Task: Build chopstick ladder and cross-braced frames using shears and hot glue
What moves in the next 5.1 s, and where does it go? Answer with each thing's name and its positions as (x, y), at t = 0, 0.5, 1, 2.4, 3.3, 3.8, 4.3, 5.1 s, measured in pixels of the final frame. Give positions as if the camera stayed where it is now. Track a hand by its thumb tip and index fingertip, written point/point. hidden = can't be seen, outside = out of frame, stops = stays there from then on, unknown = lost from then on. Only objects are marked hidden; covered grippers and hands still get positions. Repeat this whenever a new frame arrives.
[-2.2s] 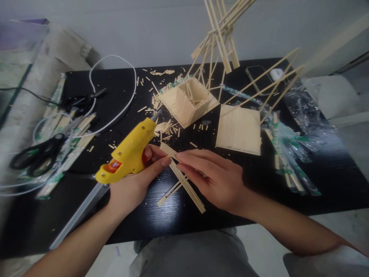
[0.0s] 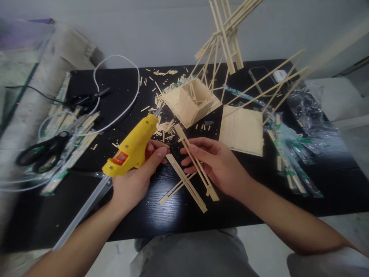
yellow hot glue gun: (133, 145) (132, 147) hidden (161, 173) (162, 170) (157, 167) (133, 144) (148, 156)
chopstick pair with protruding rungs: (197, 163) (190, 161) (197, 141) (199, 142) (202, 152) (203, 151) (203, 160) (199, 156)
right hand: (186, 147)/(187, 144) (179, 163)/(185, 152) (190, 148)/(198, 140) (195, 145)/(199, 139) (194, 145)/(198, 140) (195, 142)/(198, 137) (190, 147)/(189, 145) (193, 137)/(184, 143)

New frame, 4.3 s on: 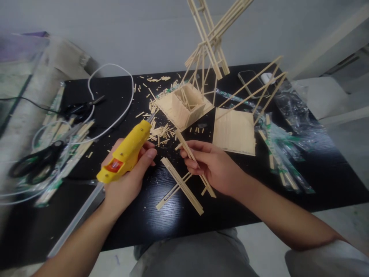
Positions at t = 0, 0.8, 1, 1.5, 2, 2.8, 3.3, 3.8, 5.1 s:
yellow hot glue gun: (127, 150) (142, 161) (153, 171) (154, 175) (153, 173) (149, 170) (150, 169) (131, 154) (143, 147)
chopstick pair with protruding rungs: (195, 163) (191, 159) (193, 155) (194, 154) (189, 144) (189, 145) (189, 145) (189, 163) (179, 196)
left hand: (154, 149)/(145, 155) (161, 160)/(151, 162) (167, 168)/(156, 169) (170, 171)/(157, 172) (166, 170)/(156, 171) (167, 166)/(149, 174) (167, 168)/(154, 172) (160, 156)/(145, 160) (173, 164)/(157, 161)
right hand: (183, 150)/(182, 149) (185, 141)/(177, 147) (186, 140)/(180, 146) (187, 142)/(182, 148) (185, 145)/(180, 139) (187, 145)/(179, 139) (186, 145)/(179, 141) (178, 150)/(178, 154) (178, 170)/(172, 172)

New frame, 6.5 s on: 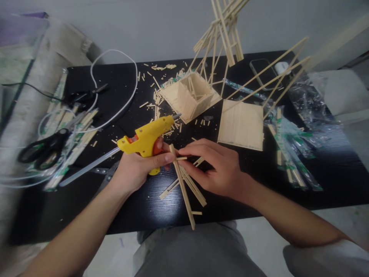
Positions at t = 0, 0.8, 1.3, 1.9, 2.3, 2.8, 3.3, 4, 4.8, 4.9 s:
yellow hot glue gun: (147, 136) (140, 131) (142, 131) (145, 133) (146, 133) (141, 131) (122, 123) (100, 117) stops
chopstick pair with protruding rungs: (183, 187) (172, 182) (163, 182) (161, 172) (162, 173) (160, 171) (153, 154) (145, 160) stops
joined chopstick pair: (178, 181) (178, 181) (184, 177) (183, 178) (184, 177) (181, 172) (170, 181) (154, 185) (169, 181) (169, 180)
chopstick ladder frame: (190, 182) (190, 182) (190, 182) (190, 182) (190, 182) (164, 187) (151, 189) (156, 193) (172, 172) (172, 168)
left hand: (178, 157)/(161, 151) (172, 148)/(156, 142) (172, 147)/(157, 143) (172, 147)/(161, 146) (172, 146)/(160, 146) (167, 143)/(155, 143) (155, 134)/(142, 135) (138, 121)/(126, 125) stops
right hand: (182, 161)/(178, 157) (203, 162)/(194, 152) (200, 162)/(194, 162) (197, 167)/(195, 164) (197, 169)/(195, 161) (192, 158)/(191, 154) (184, 176)/(187, 166) (170, 178)/(156, 175) (181, 183)/(182, 177) (182, 180)/(182, 175)

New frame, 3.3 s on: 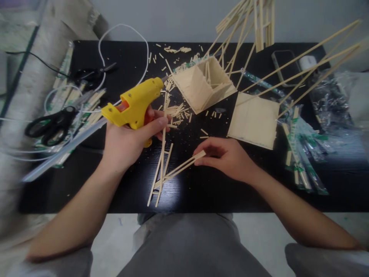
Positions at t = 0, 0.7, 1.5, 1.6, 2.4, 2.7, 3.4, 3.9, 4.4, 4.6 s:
yellow hot glue gun: (135, 103) (113, 94) (111, 94) (111, 94) (110, 94) (111, 94) (101, 91) (105, 93) stops
chopstick pair with protruding rungs: (164, 140) (155, 146) stops
joined chopstick pair: (181, 168) (161, 171) (175, 169) (175, 168) (176, 166) (176, 167) (222, 165) (212, 178) (203, 188) (207, 185)
chopstick ladder frame: (161, 174) (163, 179) (179, 161) (179, 157) (188, 151) (187, 150) (187, 150) (187, 150) (184, 149) (185, 147)
left hand: (168, 120)/(154, 119) (152, 104)/(139, 106) (151, 104)/(137, 106) (151, 105)/(138, 106) (152, 103)/(136, 105) (152, 104)/(136, 106) (149, 101)/(131, 104) (149, 103)/(134, 105) stops
right hand: (192, 166)/(195, 157) (176, 167)/(162, 163) (186, 173)/(188, 167) (187, 170)/(187, 165) (196, 156)/(193, 154) (187, 169)/(191, 168) (201, 152)/(205, 156) (196, 158)/(193, 159) (194, 156)/(188, 159) (196, 155)/(190, 160)

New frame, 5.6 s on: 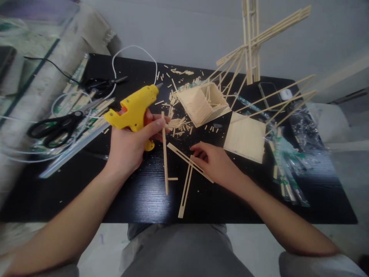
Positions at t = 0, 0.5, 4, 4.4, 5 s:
yellow hot glue gun: (134, 109) (166, 131) (153, 122) (152, 122) (156, 125)
chopstick pair with protruding rungs: (165, 153) (178, 169) (176, 166) stops
joined chopstick pair: (187, 186) (189, 176) (198, 170) (198, 170) (194, 170)
left hand: (167, 121)/(153, 120) (186, 143)/(178, 141) (177, 132)/(168, 132) (177, 132)/(167, 132) (180, 137)/(172, 135)
right hand: (192, 157)/(189, 153) (194, 149)/(194, 147) unknown

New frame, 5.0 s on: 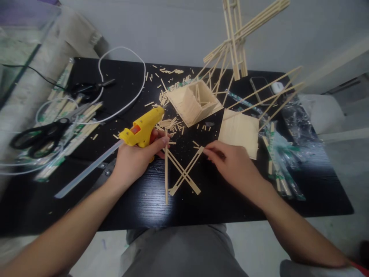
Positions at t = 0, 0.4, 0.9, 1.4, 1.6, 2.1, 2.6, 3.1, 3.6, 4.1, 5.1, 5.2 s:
yellow hot glue gun: (143, 128) (144, 128) (151, 132) (154, 135) (158, 139) (159, 140) (161, 141) stops
chopstick pair with protruding rungs: (167, 168) (166, 168) (171, 171) (172, 171) (174, 173) (174, 174) stops
joined chopstick pair: (187, 171) (187, 171) (191, 171) (184, 171) (183, 173) (183, 173) (182, 174) (180, 175) stops
left hand: (169, 139)/(160, 138) (169, 140)/(161, 138) (173, 142)/(165, 141) (176, 145)/(168, 143) (179, 148)/(169, 144) (180, 149)/(169, 145) stops
right hand: (202, 151)/(202, 152) (189, 157)/(194, 142) (186, 156)/(190, 144) (180, 156)/(187, 142) (179, 156)/(186, 144) (178, 156)/(183, 143) (177, 156)/(181, 145) (179, 156)/(179, 145) (182, 157)/(178, 143) (179, 158)/(179, 149) stops

